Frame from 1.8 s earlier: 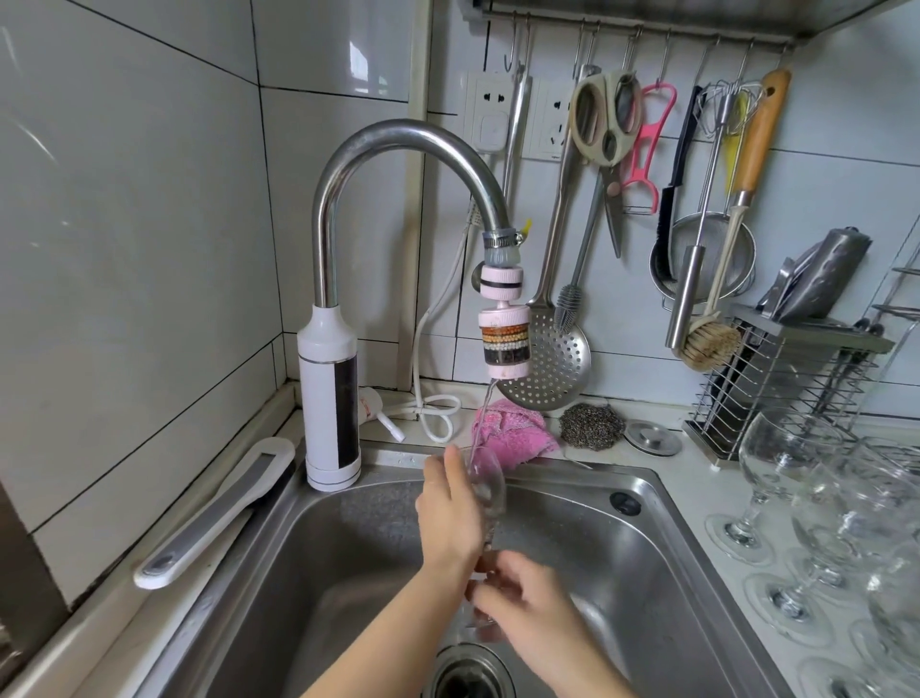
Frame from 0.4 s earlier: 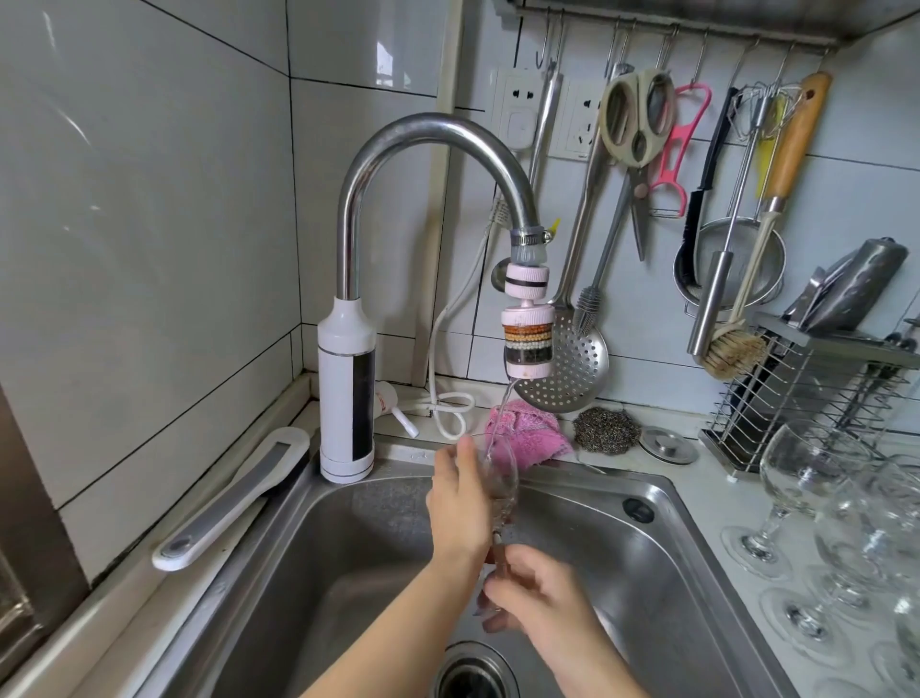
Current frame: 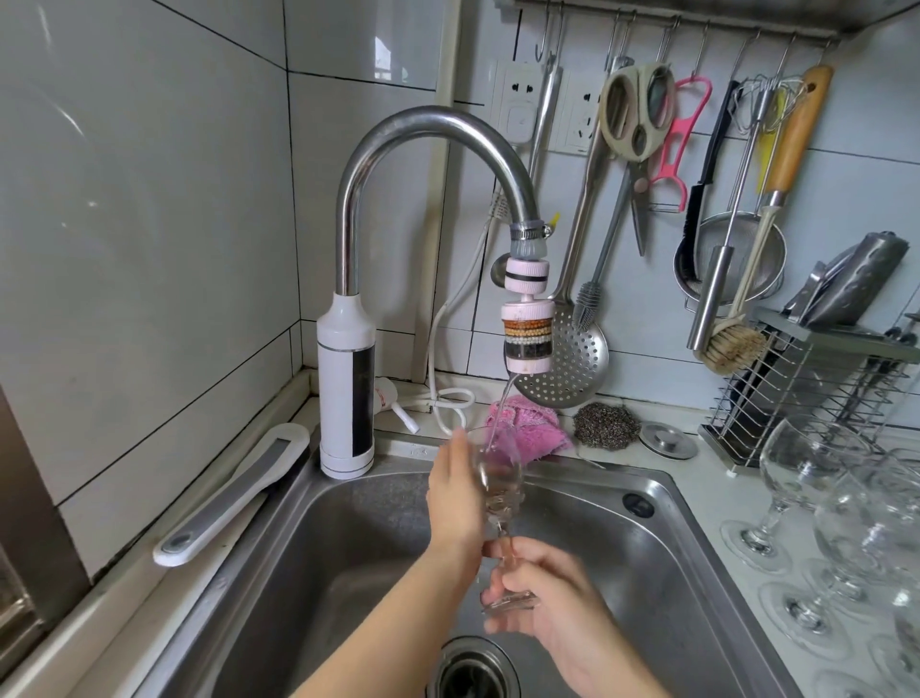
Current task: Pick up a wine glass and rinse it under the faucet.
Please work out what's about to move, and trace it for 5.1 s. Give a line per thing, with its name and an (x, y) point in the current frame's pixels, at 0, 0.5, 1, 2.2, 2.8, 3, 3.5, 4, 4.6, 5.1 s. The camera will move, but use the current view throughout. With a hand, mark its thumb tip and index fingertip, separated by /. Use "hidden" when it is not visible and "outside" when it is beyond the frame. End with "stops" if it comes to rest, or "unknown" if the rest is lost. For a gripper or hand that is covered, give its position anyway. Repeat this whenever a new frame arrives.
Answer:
clear stemmed wine glass: (500, 501) (507, 486) (521, 534) (503, 521) (500, 519) (511, 526) (492, 522) (521, 523) (496, 528) (515, 533)
left hand: (465, 425)/(485, 440) (552, 477)/(523, 473) (476, 539)/(513, 500) (504, 479)/(510, 492) (492, 476)/(501, 487) (523, 493)/(520, 499) (477, 429)/(485, 468) (541, 478)/(537, 497) (476, 446)/(479, 458) (527, 446)/(534, 466)
right hand: (500, 583)/(477, 565) (507, 574)/(488, 553) (573, 498)/(556, 505) (480, 562)/(504, 537) (475, 563)/(505, 522) (489, 562)/(520, 516) (474, 562)/(514, 515) (494, 556)/(535, 506) (478, 573)/(511, 527) (482, 593)/(519, 519)

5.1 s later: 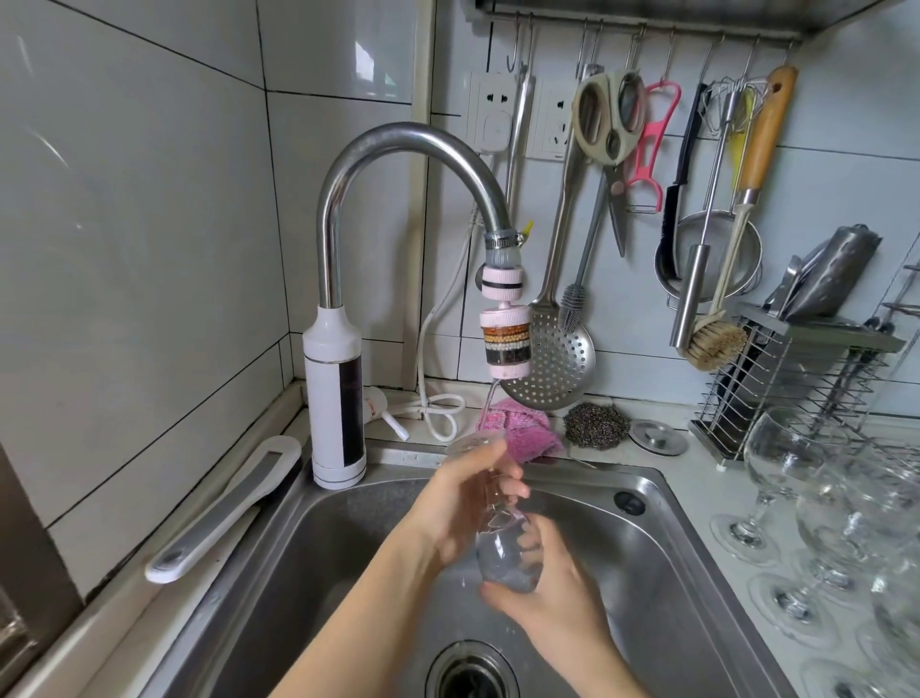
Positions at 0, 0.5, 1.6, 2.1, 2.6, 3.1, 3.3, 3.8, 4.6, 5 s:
clear stemmed wine glass: (505, 535) (507, 538) (507, 541) (508, 542) (519, 535) (518, 534) (518, 535) (516, 535) (656, 501) outside
left hand: (513, 449)/(520, 469) (502, 446)/(497, 444) (475, 445)/(494, 450) (509, 451)/(492, 451) (420, 467)/(433, 457) (389, 436)/(398, 427) (391, 423)/(401, 415) (476, 447)/(478, 459) (544, 529)/(587, 544) (701, 670)/outside
right hand: (475, 596)/(509, 522) (490, 597)/(519, 513) (482, 603)/(517, 515) (478, 604)/(511, 516) (498, 600)/(531, 513) (498, 600)/(534, 516) (498, 600)/(534, 516) (500, 600)/(529, 514) (662, 538)/(718, 478) outside

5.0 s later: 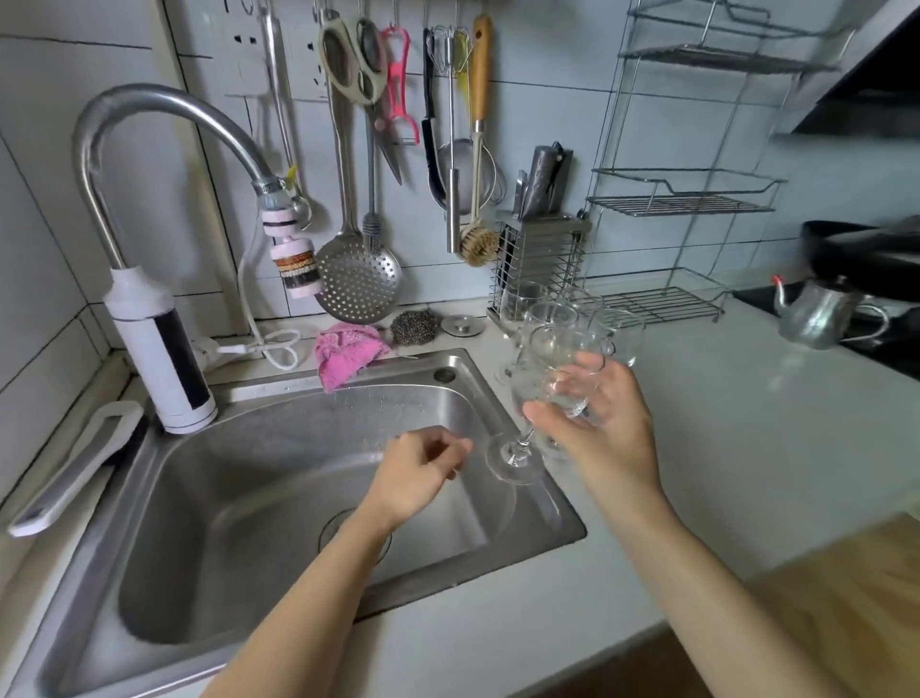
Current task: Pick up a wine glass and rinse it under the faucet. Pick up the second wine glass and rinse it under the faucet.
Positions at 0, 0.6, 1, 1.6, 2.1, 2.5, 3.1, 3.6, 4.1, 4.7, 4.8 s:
clear stemmed wine glass: (548, 389) (717, 417) (715, 419) (717, 424) (718, 422) (718, 422) (718, 422) hidden hidden hidden hidden
clear stemmed wine glass: (570, 391) (570, 391) (570, 391) (570, 391) (570, 391) (571, 382) (401, 404) (325, 421) (337, 424) stops
left hand: (467, 445)/(466, 460) (455, 481)/(455, 493) (456, 483)/(455, 495) (453, 484)/(451, 495) (447, 479)/(446, 487) (443, 476)/(442, 485) (357, 397)/(373, 409) (234, 376)/(248, 392) (234, 349)/(261, 359) (241, 367)/(257, 371) (241, 368)/(257, 373)
right hand: (527, 412)/(568, 359) (694, 424)/(736, 387) (691, 422)/(740, 391) (691, 431)/(758, 397) (560, 408)/(621, 365) (547, 377)/(596, 358) (372, 413)/(409, 370) (298, 436)/(328, 391) (304, 432)/(341, 388) stops

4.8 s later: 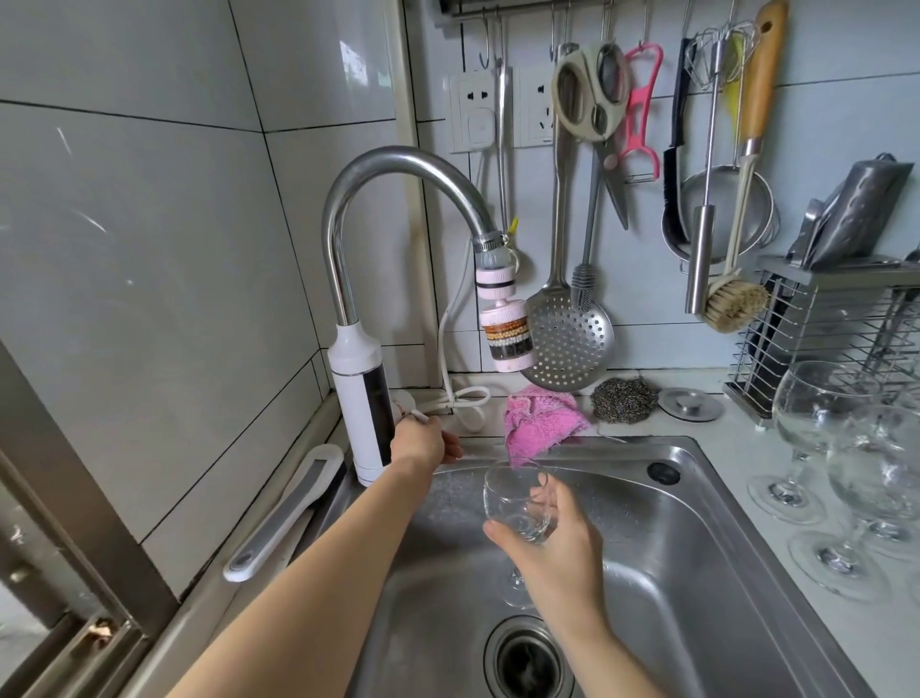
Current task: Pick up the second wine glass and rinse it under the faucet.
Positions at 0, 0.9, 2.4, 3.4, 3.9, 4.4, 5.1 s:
clear stemmed wine glass: (517, 518) (517, 519) (545, 492) (549, 489) (526, 476) (532, 478) (540, 477)
left hand: (429, 427)/(444, 436) (427, 431)/(443, 443) (513, 486)/(523, 481) (550, 521)/(553, 516) (516, 508)/(510, 503) (542, 497)/(532, 496) (543, 500)/(522, 498)
right hand: (484, 529)/(531, 478) (485, 530)/(533, 483) (574, 528)/(592, 487) (574, 518)/(577, 508) (548, 532)/(549, 506) (537, 517)/(552, 491) (546, 520)/(557, 472)

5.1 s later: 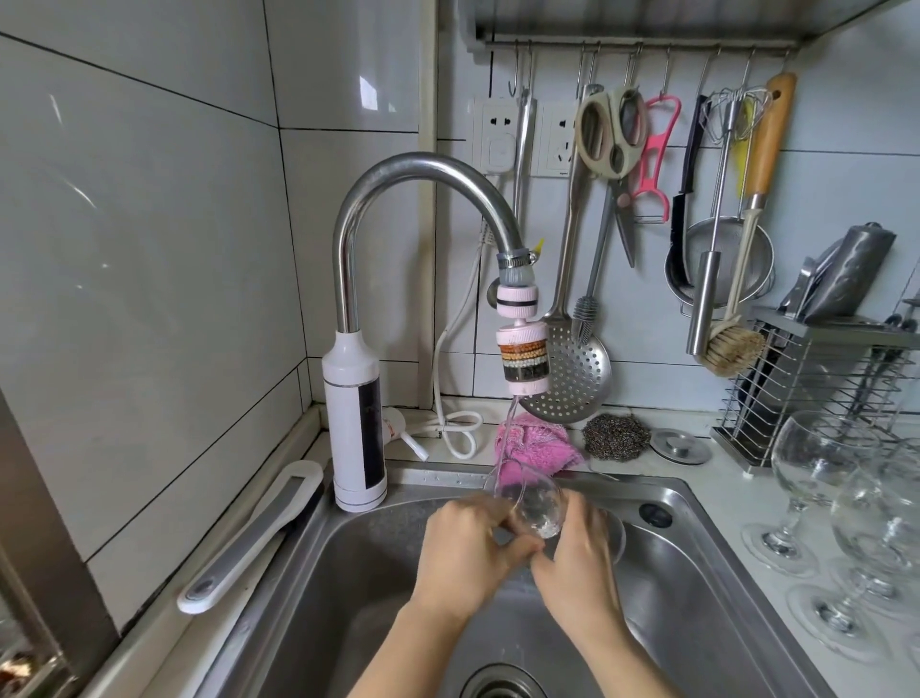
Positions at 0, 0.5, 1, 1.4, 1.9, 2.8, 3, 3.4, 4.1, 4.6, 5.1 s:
left hand: (541, 536)/(518, 532) (541, 536)/(536, 534) (538, 524)/(527, 531) (539, 532)/(541, 538) (539, 545)/(554, 523) (529, 536)/(533, 527) (534, 543)/(541, 542) (535, 532)/(539, 535) (541, 522)/(523, 533) stops
right hand: (537, 558)/(551, 507) (533, 557)/(545, 506) (519, 560)/(532, 517) (532, 565)/(540, 535) (556, 580)/(550, 544) (523, 559)/(537, 531) (524, 559)/(539, 523) (516, 565)/(537, 528) (524, 554)/(545, 520) (518, 563)/(536, 524) (509, 547)/(541, 515)

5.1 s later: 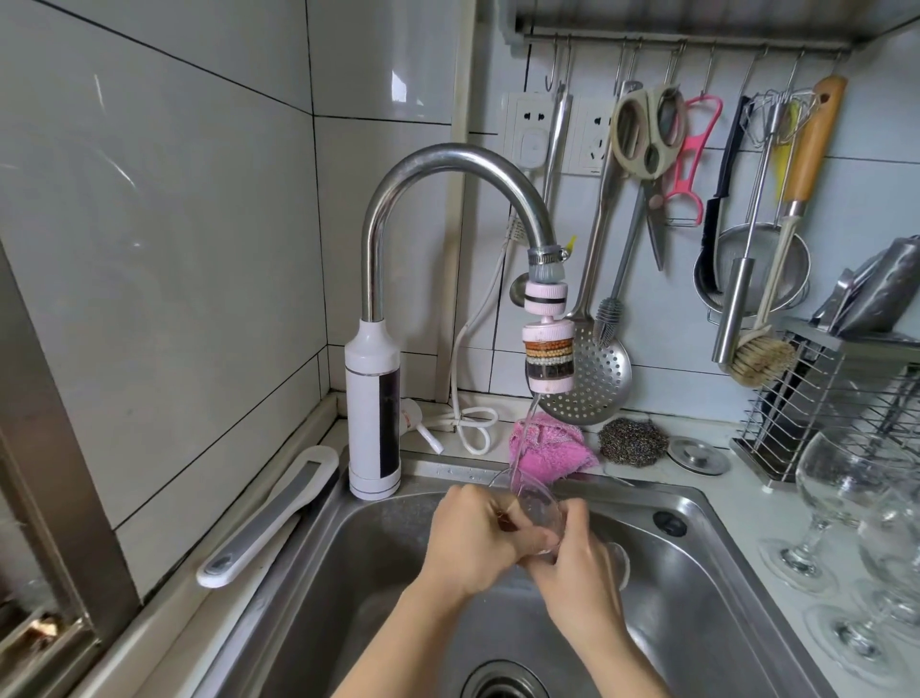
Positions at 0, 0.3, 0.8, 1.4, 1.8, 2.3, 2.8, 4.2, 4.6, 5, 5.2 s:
left hand: (558, 534)/(539, 536) (548, 526)/(555, 528) (558, 544)/(557, 550) (538, 550)/(553, 542) (557, 536)/(554, 533) (542, 524)/(538, 526) (551, 546)/(551, 543) (534, 532)/(540, 547) (551, 549)/(559, 540) (534, 514)/(540, 516) (545, 533)/(546, 548)
right hand: (520, 545)/(554, 516) (522, 557)/(544, 502) (549, 564)/(556, 516) (532, 568)/(545, 511) (539, 547)/(552, 506) (517, 556)/(538, 508) (522, 558)/(547, 525) (515, 566)/(537, 532) (508, 575)/(537, 529) (521, 566)/(551, 502) (511, 573)/(529, 530)

